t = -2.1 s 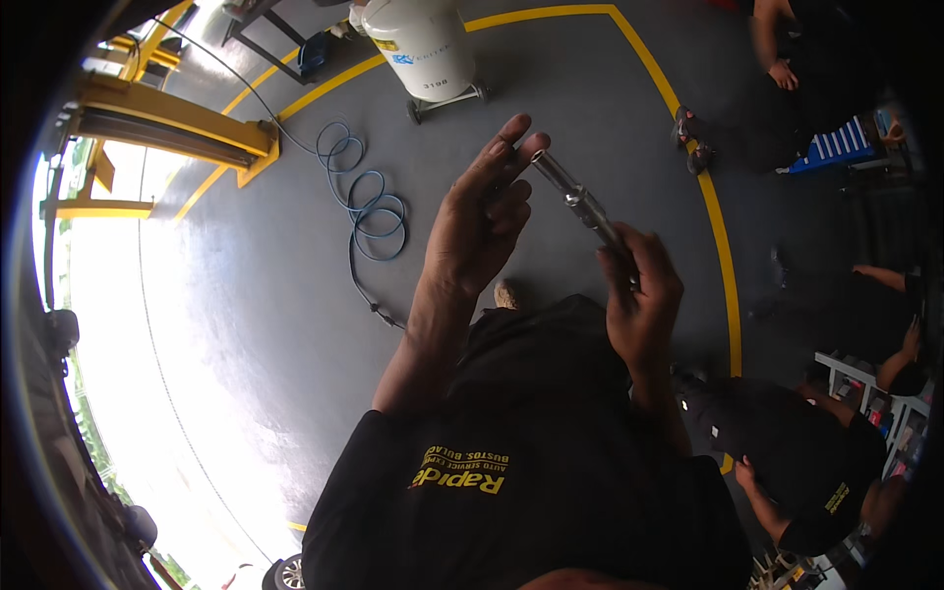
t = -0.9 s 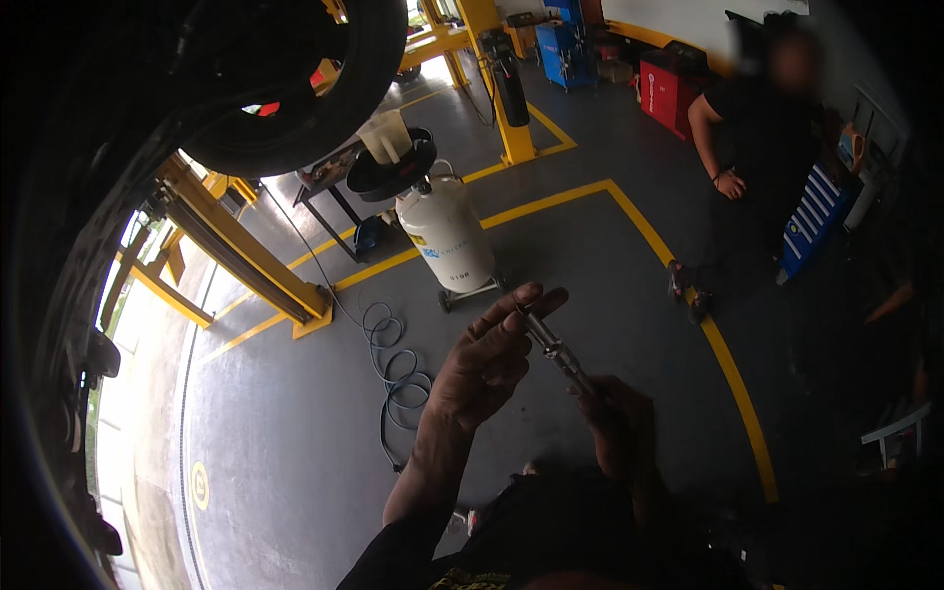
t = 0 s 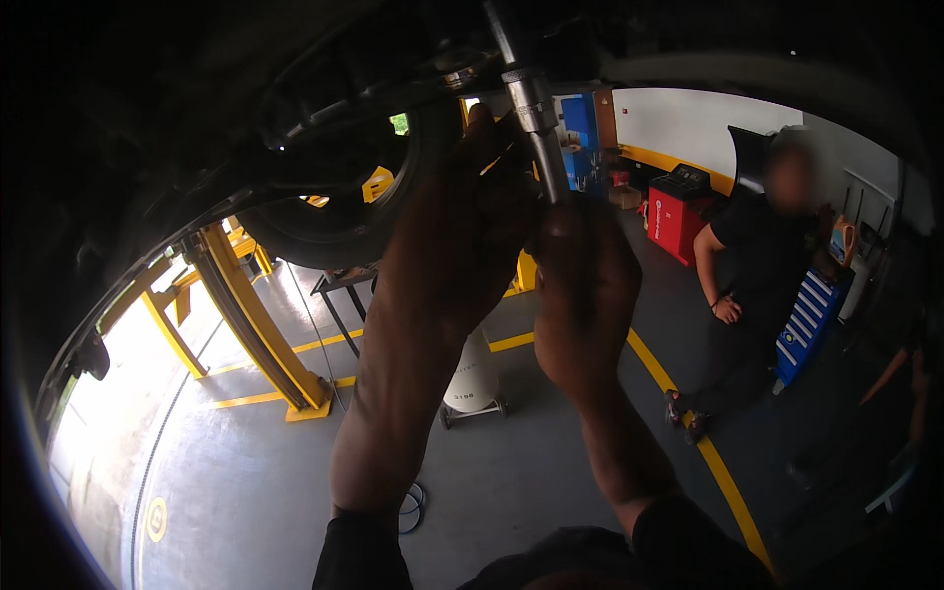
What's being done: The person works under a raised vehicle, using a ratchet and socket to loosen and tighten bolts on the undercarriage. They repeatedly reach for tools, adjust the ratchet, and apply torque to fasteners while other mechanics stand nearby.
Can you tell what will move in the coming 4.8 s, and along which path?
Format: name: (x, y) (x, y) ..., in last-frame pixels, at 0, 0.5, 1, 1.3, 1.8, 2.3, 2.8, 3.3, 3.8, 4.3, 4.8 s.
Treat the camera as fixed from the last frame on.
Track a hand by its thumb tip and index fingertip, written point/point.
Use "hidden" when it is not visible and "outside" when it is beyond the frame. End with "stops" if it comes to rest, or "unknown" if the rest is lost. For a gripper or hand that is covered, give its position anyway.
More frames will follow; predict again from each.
chrome socket with extension bar: (533, 106) (557, 84) (559, 92) (560, 101) (571, 100) (580, 102) (587, 111) (586, 93) (645, 307) (558, 456) (588, 442)
left hand: (520, 157)/(537, 145) (528, 115)/(544, 142) (585, 108)/(573, 125) (567, 89)/(579, 133) (577, 94)/(594, 132) (611, 91)/(595, 148) (645, 132)/(590, 164) (606, 108)/(596, 138) (590, 354)/(577, 346) (559, 478)/(568, 462) (567, 476)/(584, 468)
right hand: (557, 223)/(542, 225) (574, 185)/(545, 197) (565, 209)/(564, 210) (626, 176)/(568, 216) (623, 183)/(566, 228) (639, 197)/(584, 222) (568, 215)/(589, 212) (634, 188)/(578, 216) (638, 345)/(623, 349) (571, 474)/(574, 452) (602, 459)/(607, 457)

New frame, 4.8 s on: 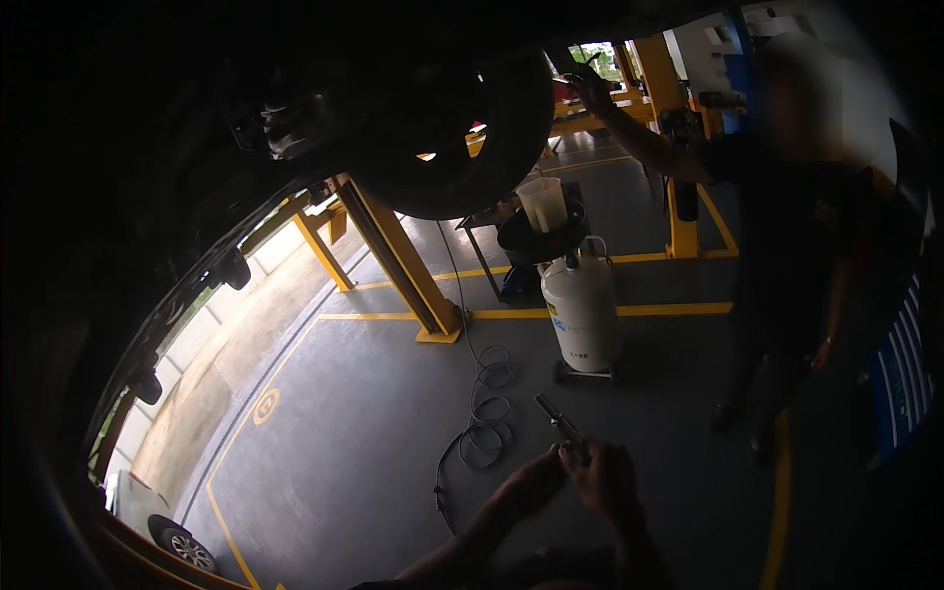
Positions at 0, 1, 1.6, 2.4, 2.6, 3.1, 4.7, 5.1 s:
chrome socket with extension bar: (565, 429) (626, 434) (606, 446) (652, 522) (608, 512) (562, 508) (577, 540) (660, 518)
small dark bolt: hidden (580, 422) (589, 505) (589, 505) (589, 505) hidden hidden (628, 491)
left hand: (548, 454)/(568, 455) (563, 417)/(585, 415) (554, 417)/(575, 424) (542, 521)/(543, 518) (539, 539)/(540, 539) (526, 530)/(527, 529) (561, 536)/(568, 540) (620, 505)/(627, 514)
right hand: (566, 452)/(580, 454) (652, 449)/(652, 427) (634, 461)/(639, 441) (643, 524)/(645, 538) (604, 518)/(611, 521) (563, 514)/(570, 513) (568, 535)/(572, 531) (638, 522)/(648, 513)

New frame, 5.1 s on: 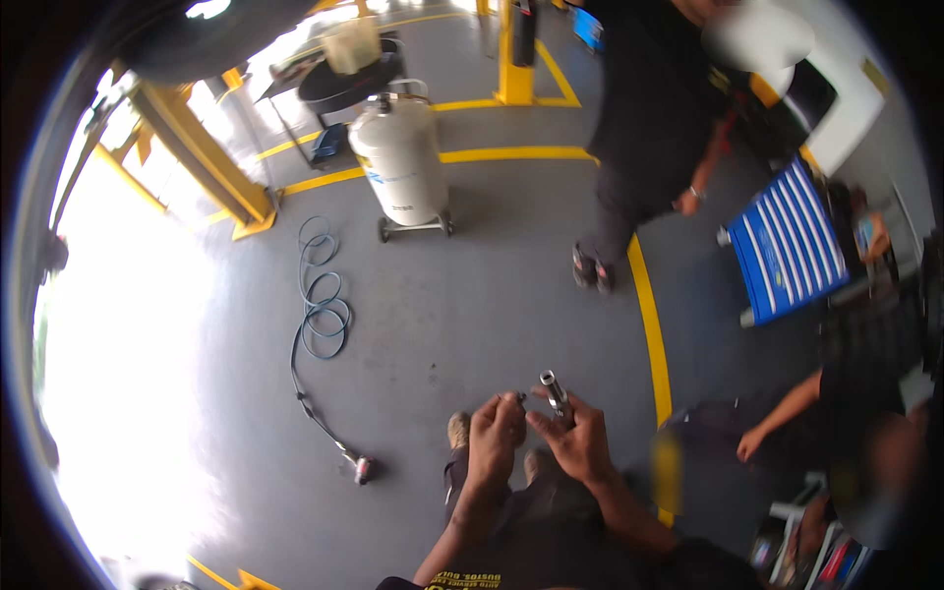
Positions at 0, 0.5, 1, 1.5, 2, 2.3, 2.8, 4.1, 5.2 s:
chrome socket with extension bar: (558, 400) (488, 378) (525, 391) (516, 403) (594, 384) (692, 340) (691, 348) hidden hidden
small dark bolt: (521, 397) (470, 352) (517, 377) (497, 393) (570, 411) (757, 370) hidden hidden hidden
left hand: (501, 392)/(513, 401) (435, 329)/(429, 343) (482, 327)/(474, 338) (467, 329)/(459, 335) (546, 308)/(532, 303) (634, 251)/(615, 246) (665, 280)/(645, 254) unknown
right hand: (533, 411)/(540, 396) (499, 399)/(507, 367) (528, 417)/(547, 383) (510, 425)/(534, 396) (593, 406)/(614, 381) (680, 367)/(705, 326) (687, 371)/(695, 342) unknown

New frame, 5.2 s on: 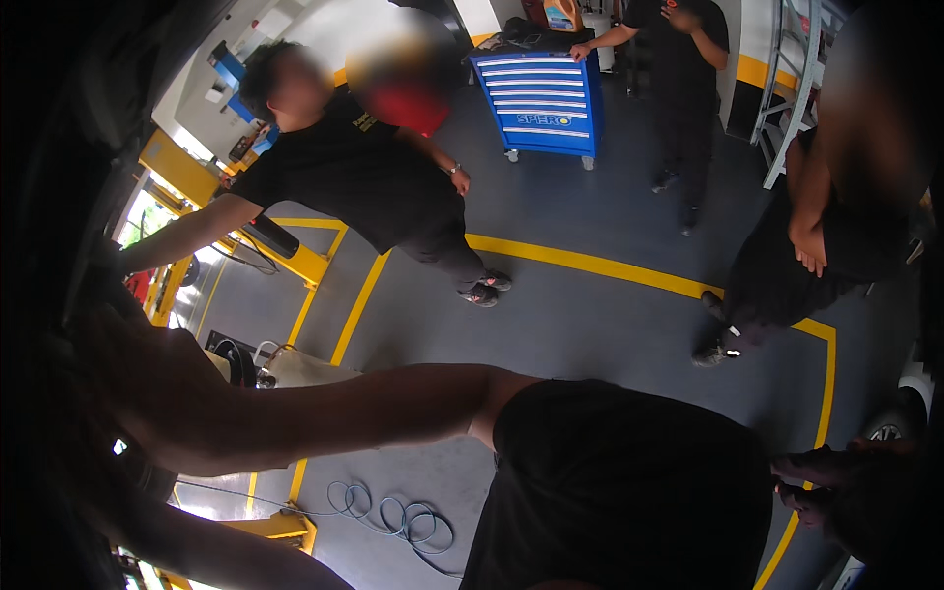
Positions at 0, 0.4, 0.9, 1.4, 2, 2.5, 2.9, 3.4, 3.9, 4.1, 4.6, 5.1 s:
chrome socket with extension bar: (57, 345) (62, 351) (57, 358) (63, 372) (71, 390) hidden (293, 418) (353, 473) (351, 436) (349, 400) (335, 404) (307, 367)
right hand: (95, 394)/(87, 353) (69, 381)/(85, 331) (76, 378)/(101, 387) (76, 402)/(80, 387) (65, 411)/(82, 390) (79, 388)/(132, 442) (321, 459)/(316, 449) (367, 480)/(360, 469) (372, 451)/(378, 440) (377, 422)/(381, 410) (362, 406)/(357, 394) (344, 360)/(333, 349)

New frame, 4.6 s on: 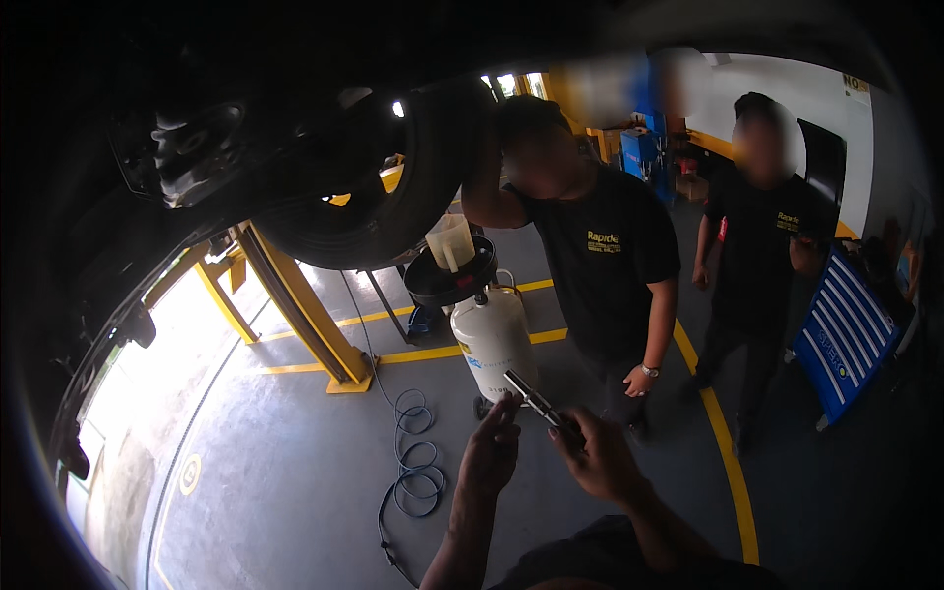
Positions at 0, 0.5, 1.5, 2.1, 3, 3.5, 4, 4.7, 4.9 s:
chrome socket with extension bar: (543, 409) (573, 374) (496, 162) (453, 65) (460, 70) (451, 82) (444, 94) (434, 90) (434, 87)
left hand: (501, 406)/(511, 396) (505, 342)/(521, 326) (497, 240)/(475, 195) (430, 147)/(457, 60) (440, 141)/(476, 53) (453, 131)/(482, 83) (440, 145)/(468, 93) (428, 156)/(446, 95) (432, 153)/(440, 92)
right hand: (558, 433)/(564, 422) (599, 402)/(601, 385) (543, 224)/(528, 240) (491, 131)/(474, 163) (512, 118)/(481, 142) (441, 218)/(466, 183) (488, 180)/(462, 195) (429, 209)/(424, 190) (453, 191)/(459, 168)

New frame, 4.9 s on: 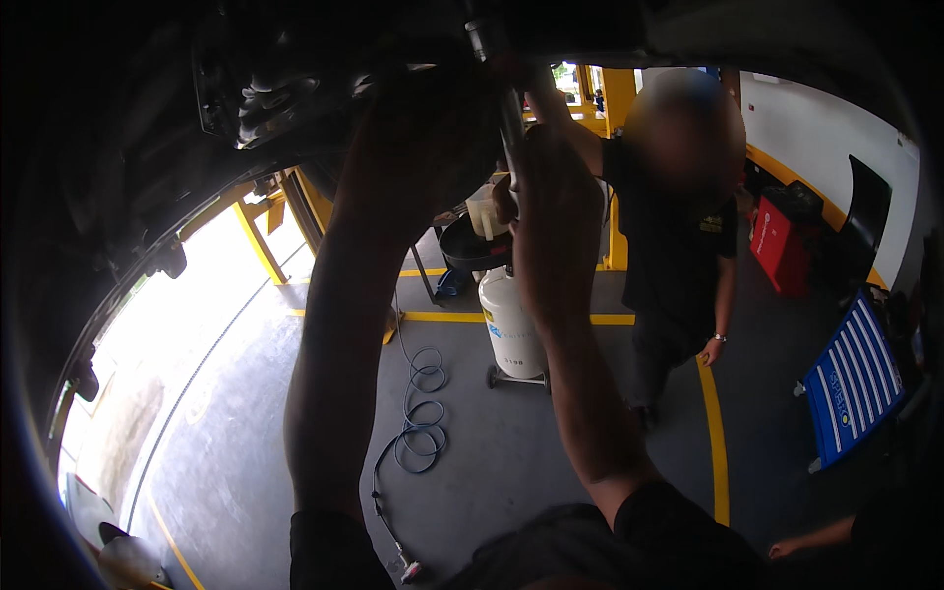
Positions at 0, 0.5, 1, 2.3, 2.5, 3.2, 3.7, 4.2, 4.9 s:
chrome socket with extension bar: (496, 71) (485, 61) (495, 56) (485, 379) (470, 406) (475, 418) (504, 433) (497, 435) (510, 174)
left hand: (487, 128)/(500, 77) (498, 122)/(513, 71) (488, 133)/(498, 95) (463, 387)/(499, 370) (468, 417)/(491, 406) (477, 433)/(490, 432) (438, 368)/(466, 386) (431, 377)/(448, 390) (521, 227)/(524, 205)
right hand: (502, 165)/(509, 145) (518, 167)/(510, 158) (553, 150)/(522, 122) (491, 413)/(497, 403) (475, 427)/(483, 420) (475, 443)/(495, 434) (513, 468)/(530, 457) (510, 464)/(523, 454) (510, 258)/(506, 253)

